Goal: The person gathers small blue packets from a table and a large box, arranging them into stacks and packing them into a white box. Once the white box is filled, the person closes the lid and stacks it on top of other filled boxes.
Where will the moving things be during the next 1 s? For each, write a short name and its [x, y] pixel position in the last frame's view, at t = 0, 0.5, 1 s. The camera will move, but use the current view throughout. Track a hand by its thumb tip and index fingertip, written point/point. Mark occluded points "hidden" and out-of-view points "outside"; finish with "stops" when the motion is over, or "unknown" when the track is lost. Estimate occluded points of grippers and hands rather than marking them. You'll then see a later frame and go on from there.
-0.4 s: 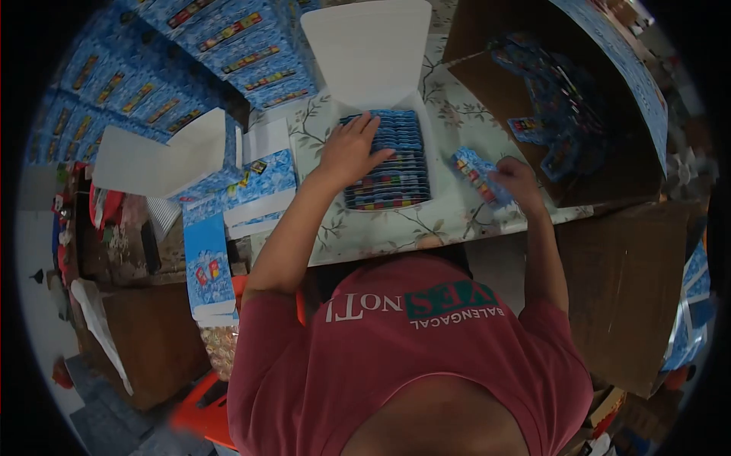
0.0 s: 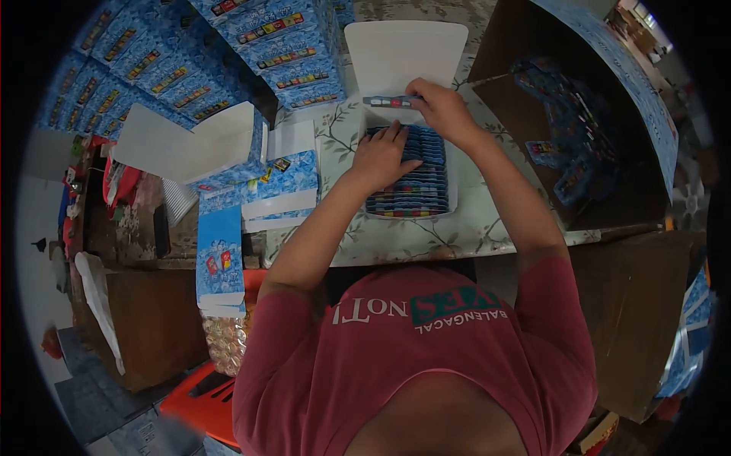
left hand: [416, 163]/[403, 129] [374, 114]/[369, 111] [387, 164]/[367, 146]
right hand: [415, 101]/[415, 92] [432, 121]/[438, 114] [429, 164]/[445, 138]

